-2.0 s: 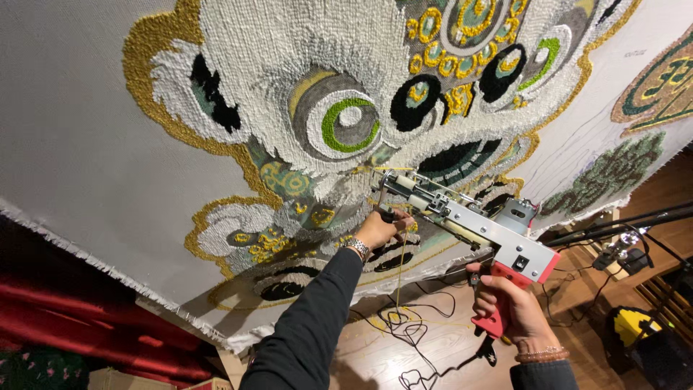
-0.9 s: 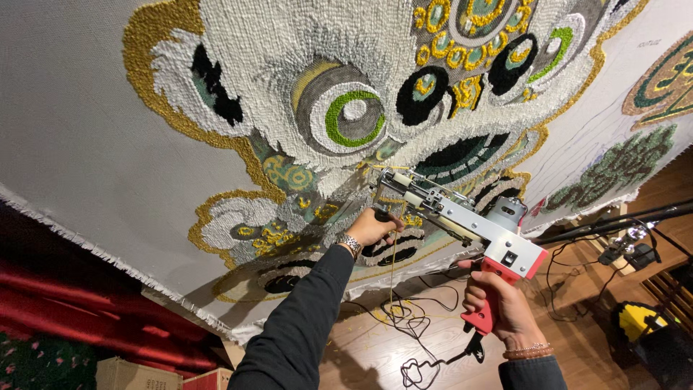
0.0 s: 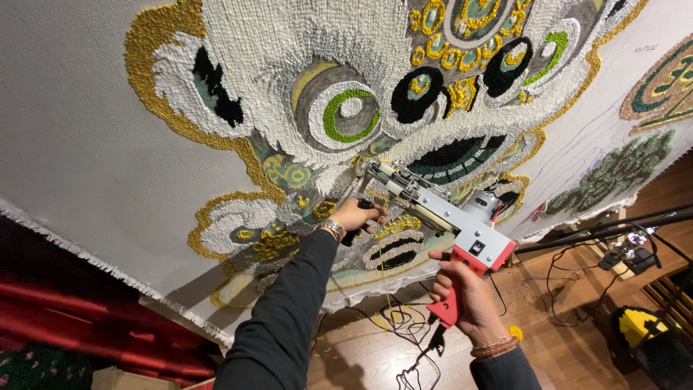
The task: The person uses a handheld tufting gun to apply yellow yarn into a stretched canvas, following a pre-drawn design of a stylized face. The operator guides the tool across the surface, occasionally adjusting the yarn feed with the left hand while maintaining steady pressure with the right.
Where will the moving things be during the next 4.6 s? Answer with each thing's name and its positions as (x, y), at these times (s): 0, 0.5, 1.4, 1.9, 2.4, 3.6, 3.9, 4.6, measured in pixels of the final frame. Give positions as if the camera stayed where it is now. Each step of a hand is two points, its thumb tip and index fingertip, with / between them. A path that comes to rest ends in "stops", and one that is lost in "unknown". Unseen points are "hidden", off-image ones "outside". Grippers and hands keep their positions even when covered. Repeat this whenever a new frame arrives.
red and silver tufting gun: (453, 216) (444, 212) (428, 211) (425, 212) (423, 210) (484, 213) (475, 225) (465, 224)
left hand: (379, 212)/(384, 214) (375, 212)/(369, 212) (366, 202)/(359, 211) (367, 195)/(358, 205) (368, 191)/(364, 199) (413, 210)/(418, 212) (398, 217)/(404, 218) (390, 227)/(389, 231)
right hand: (446, 264)/(432, 254) (434, 259)/(420, 250) (417, 250)/(417, 256) (417, 254)/(421, 263) (428, 254)/(430, 240) (498, 263)/(501, 263) (482, 272)/(468, 263) (472, 273)/(454, 264)

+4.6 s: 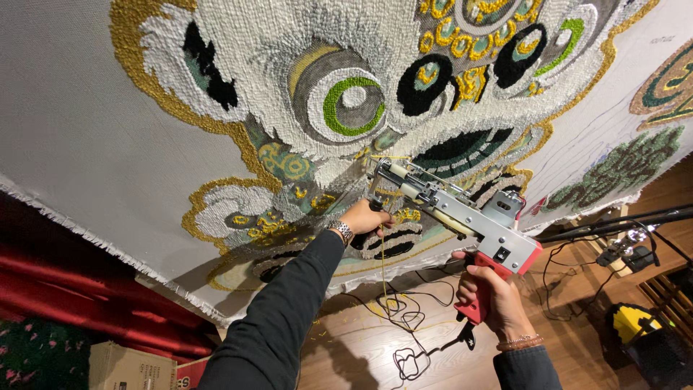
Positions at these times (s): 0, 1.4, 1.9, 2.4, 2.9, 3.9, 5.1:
red and silver tufting gun: (468, 218) (439, 200) (441, 197) (444, 201) (486, 226) (484, 214) (478, 192)
left hand: (390, 217)/(390, 221) (373, 185)/(369, 194) (367, 186)/(363, 197) (377, 188)/(373, 198) (418, 210)/(415, 204) (407, 207)/(411, 211) (411, 194)/(412, 195)
right hand: (473, 268)/(455, 258) (429, 247)/(421, 243) (427, 246)/(419, 243) (436, 251)/(421, 242) (493, 283)/(468, 269) (492, 268)/(471, 254) (495, 239)/(493, 224)

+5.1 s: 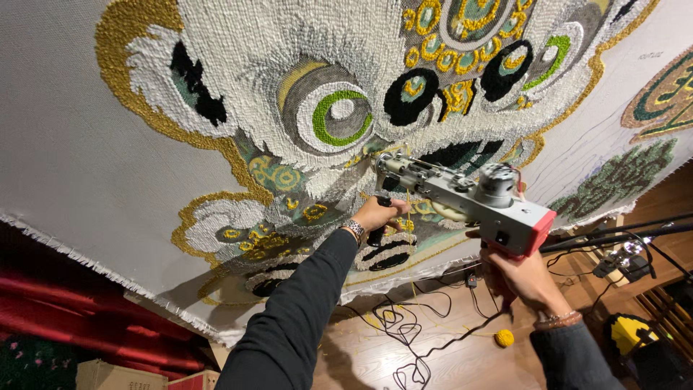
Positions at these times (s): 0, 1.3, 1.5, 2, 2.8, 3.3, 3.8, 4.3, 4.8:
red and silver tufting gun: (472, 206) (436, 197) (436, 196) (435, 196) (433, 197) (431, 197) (432, 196) (431, 200) (432, 206)
left hand: (405, 208)/(407, 209) (366, 189)/(359, 195) (365, 189)/(359, 195) (361, 189)/(354, 196) (357, 185)/(347, 191) (351, 184)/(343, 190) (352, 184)/(343, 188) (348, 179)/(344, 190) (346, 183)/(340, 181)
right hand: (489, 253)/(487, 238) (477, 237)/(475, 207) (477, 235)/(476, 209) (472, 238)/(472, 212) (470, 235)/(469, 218) (463, 236)/(466, 228) (452, 238)/(446, 223) (442, 250)/(440, 236) (429, 255)/(423, 247)

